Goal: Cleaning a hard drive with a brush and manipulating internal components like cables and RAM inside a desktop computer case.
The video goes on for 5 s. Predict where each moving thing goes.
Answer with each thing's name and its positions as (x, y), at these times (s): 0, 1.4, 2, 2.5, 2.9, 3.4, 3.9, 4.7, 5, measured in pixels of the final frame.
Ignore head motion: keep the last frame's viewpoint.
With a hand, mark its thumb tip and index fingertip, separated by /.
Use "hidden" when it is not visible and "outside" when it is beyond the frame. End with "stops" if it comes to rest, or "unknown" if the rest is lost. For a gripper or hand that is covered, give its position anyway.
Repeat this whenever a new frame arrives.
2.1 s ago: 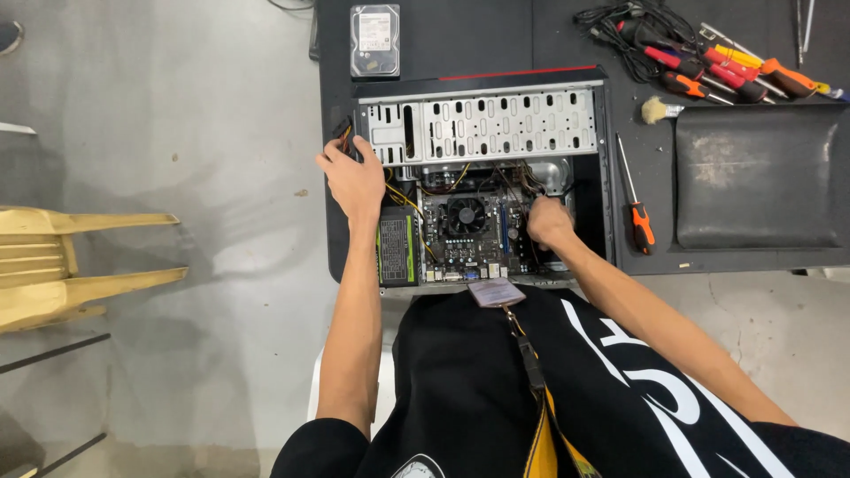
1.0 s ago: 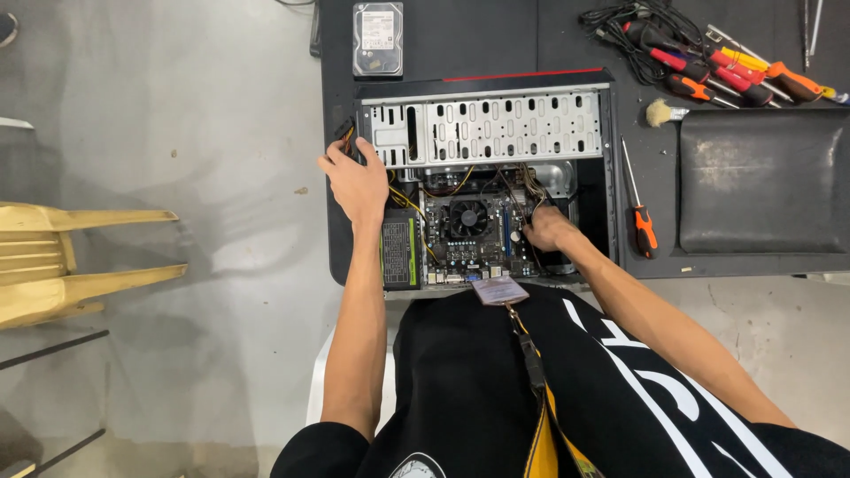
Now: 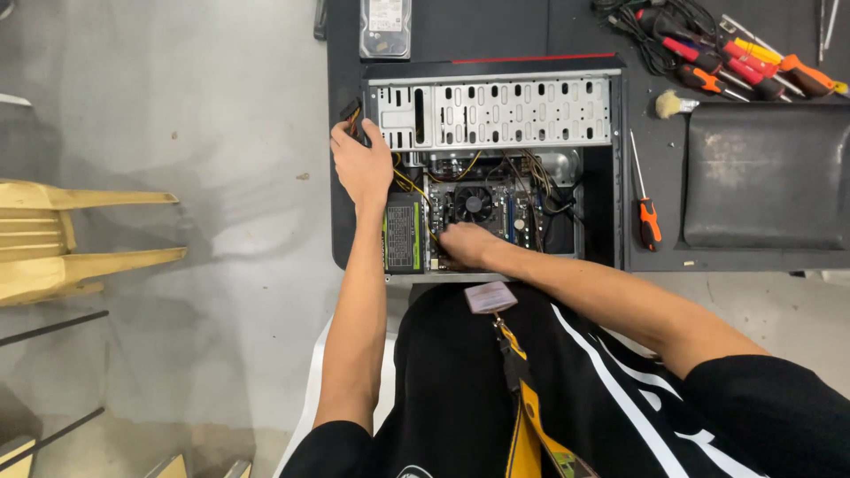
multicolored power cable bundle with wide connector: (352, 119) (358, 123) (361, 118) (358, 118) (356, 121) (350, 124) (327, 130) (380, 153) (368, 135)
yellow and black CPU power cable: (414, 190) (421, 196) (425, 193) (424, 192) (423, 197) (412, 201) (332, 145) (338, 151) (307, 137)
thin yellow, red and black drive power cable: (469, 167) (469, 167) (469, 167) (469, 167) (469, 167) (469, 167) (471, 171) (474, 176) (471, 192)
left hand: (362, 123)/(348, 128) (367, 126)/(349, 128) (368, 127)/(349, 128) (367, 129)/(347, 129) (366, 130)/(346, 130) (362, 127)/(340, 123) (355, 140)/(326, 111) (374, 134)/(370, 150) (370, 122)/(325, 131)
right hand: (448, 260)/(454, 253) (433, 258)/(444, 256) (447, 246)/(447, 243) (437, 252)/(446, 259) (450, 262)/(456, 267) (451, 253)/(467, 246) (330, 112)/(329, 99) (489, 168)/(506, 169) (467, 209)/(460, 190)

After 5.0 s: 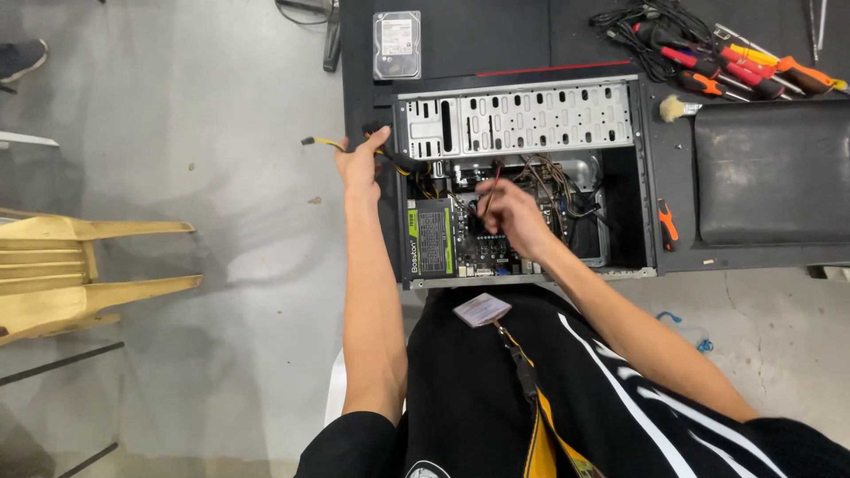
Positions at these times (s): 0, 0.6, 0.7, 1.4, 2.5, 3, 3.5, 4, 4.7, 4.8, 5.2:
multicolored power cable bundle with wide connector: (385, 146) (377, 130) stops
yellow and black CPU power cable: (333, 145) (344, 157) (345, 179) (411, 248) stops
thin yellow, red and black drive power cable: (493, 187) (498, 183) (500, 183) (517, 177) (399, 196) (399, 178) (405, 175) (401, 178) (388, 168) (385, 166) (398, 190)
left hand: (390, 130)/(346, 143) (421, 161)/(381, 183) (429, 167)/(393, 189) (515, 199)/(519, 195) (351, 197)/(354, 195) (374, 186)/(362, 179) (447, 205)/(448, 192) (462, 206)/(450, 198) (442, 194)/(434, 179) (441, 191)/(430, 178) (447, 196)/(432, 192)
right hand: (489, 205)/(480, 187) (482, 218)/(478, 212) (482, 221)/(478, 216) (534, 157)/(548, 152) (474, 194)/(463, 187) (423, 201)/(428, 202) (495, 183)/(499, 171) (492, 150)/(494, 148) (477, 169)/(484, 164) (480, 176)/(486, 171) (509, 202)/(509, 199)

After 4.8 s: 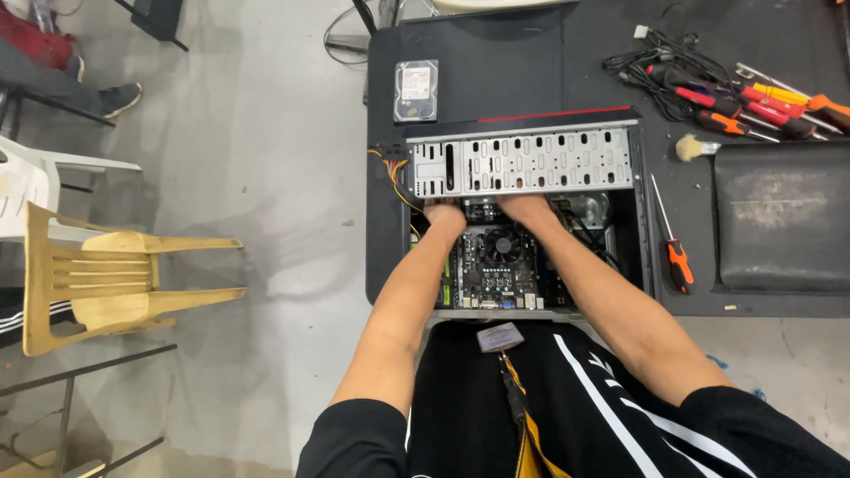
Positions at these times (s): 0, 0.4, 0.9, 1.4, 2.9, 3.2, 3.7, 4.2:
multicolored power cable bundle with wide connector: (394, 165) (394, 165) (379, 199) (374, 209) (397, 190) (396, 188) stops
thin yellow, red and black drive power cable: (404, 198) (415, 220) (446, 211) (439, 235) (421, 218) (427, 220) (433, 209) (422, 217)
left hand: (455, 222)/(447, 210) (461, 228)/(449, 222) (453, 238)/(445, 224) (414, 239)/(415, 223) (398, 170)/(390, 197) (390, 175)/(368, 189) (438, 204)/(432, 198) (445, 240)/(451, 230)
right hand: (494, 209)/(502, 204) (518, 236)/(519, 232) (473, 239)/(474, 229) (454, 244)/(450, 231) (563, 244)/(560, 237) (546, 255)/(544, 250) (470, 261)/(469, 237) (474, 228)/(478, 222)

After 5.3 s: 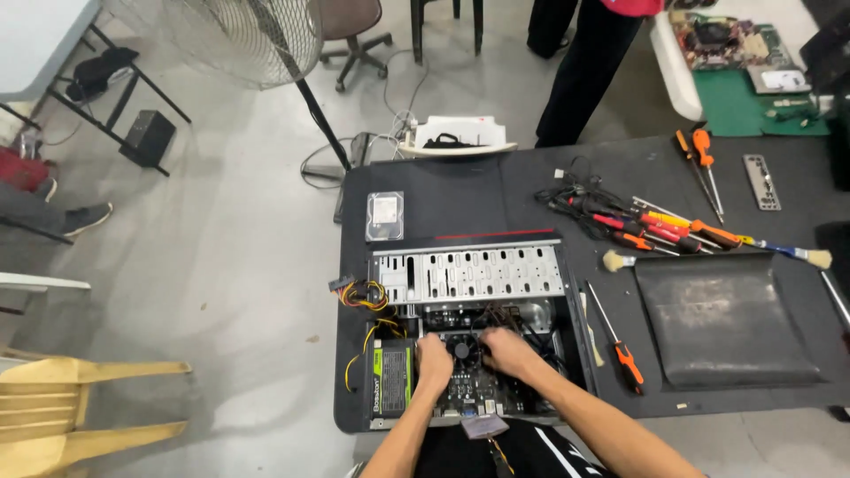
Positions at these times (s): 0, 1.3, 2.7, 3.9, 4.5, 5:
black CPU cooler fan with heatsink: (464, 351) (467, 351) (472, 327) (524, 307) (525, 374) (523, 374)
left hand: (446, 352)/(444, 352) (444, 343)/(442, 333) (464, 321)/(440, 321) (461, 324)/(463, 322) (486, 315)/(486, 313) (484, 318)/(480, 321)
right hand: (486, 359)/(486, 348) (491, 359)/(490, 352) (479, 337)/(484, 325) (534, 333)/(518, 295) (526, 409)/(514, 354) (525, 407)/(512, 353)

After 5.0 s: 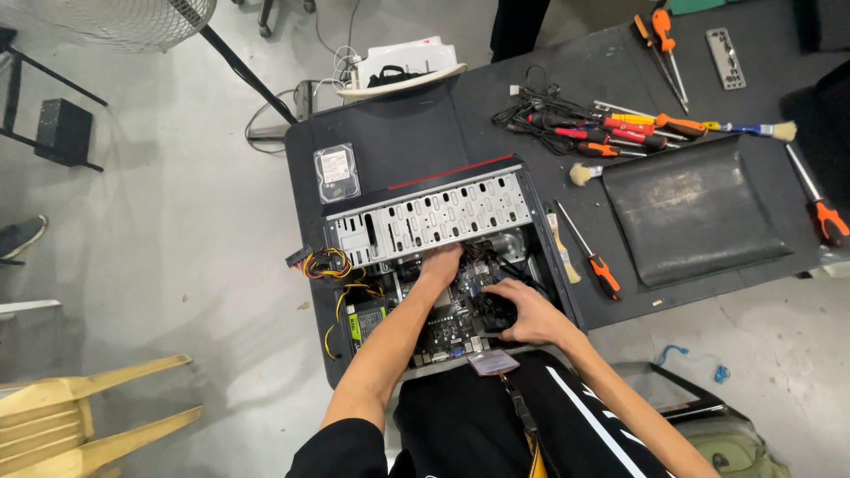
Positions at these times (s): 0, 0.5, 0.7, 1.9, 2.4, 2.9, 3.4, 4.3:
black CPU cooler fan with heatsink: (498, 311) (488, 311) (485, 314) (531, 195) (361, 129) (373, 181) stops
left hand: (458, 260)/(455, 264) (462, 258)/(465, 266) (455, 264)/(462, 265) (442, 299)/(447, 297) (396, 345)/(406, 339) (309, 342)/(319, 340) (409, 300)/(409, 291) (414, 281)/(413, 284)
right hand: (504, 342)/(485, 292) (497, 335)/(472, 293) (494, 335)/(469, 294) (565, 181)/(509, 177) (377, 148)/(351, 113) (383, 193)/(366, 160) (458, 274)/(454, 269) (457, 263)/(458, 267)

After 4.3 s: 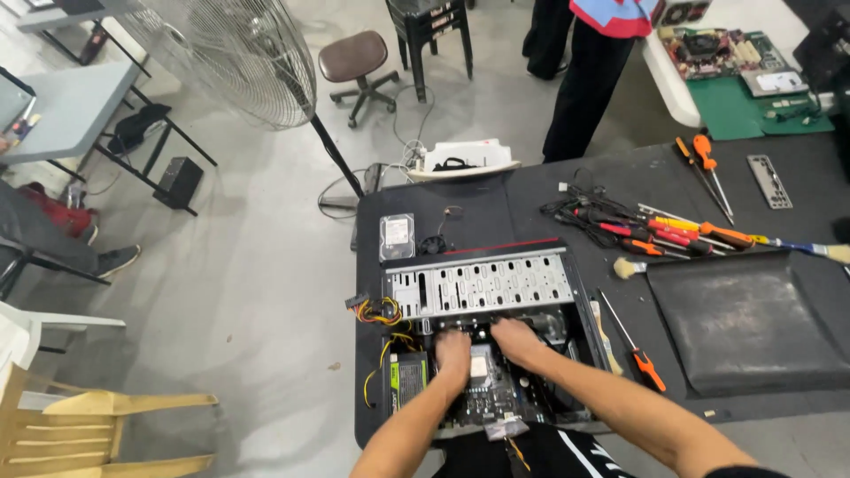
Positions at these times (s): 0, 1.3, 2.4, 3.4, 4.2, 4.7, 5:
left hand: (456, 347)/(455, 351) (477, 387)/(460, 327) (491, 398)/(486, 397) (487, 394)/(486, 392) (482, 390)/(488, 393) (488, 390)/(486, 389) (482, 381)/(485, 379)
right hand: (500, 336)/(501, 340) (512, 352)/(512, 345) (455, 341)/(458, 351) (448, 337)/(448, 342) (465, 339)/(458, 343) (485, 332)/(482, 330) (519, 317)/(508, 303)

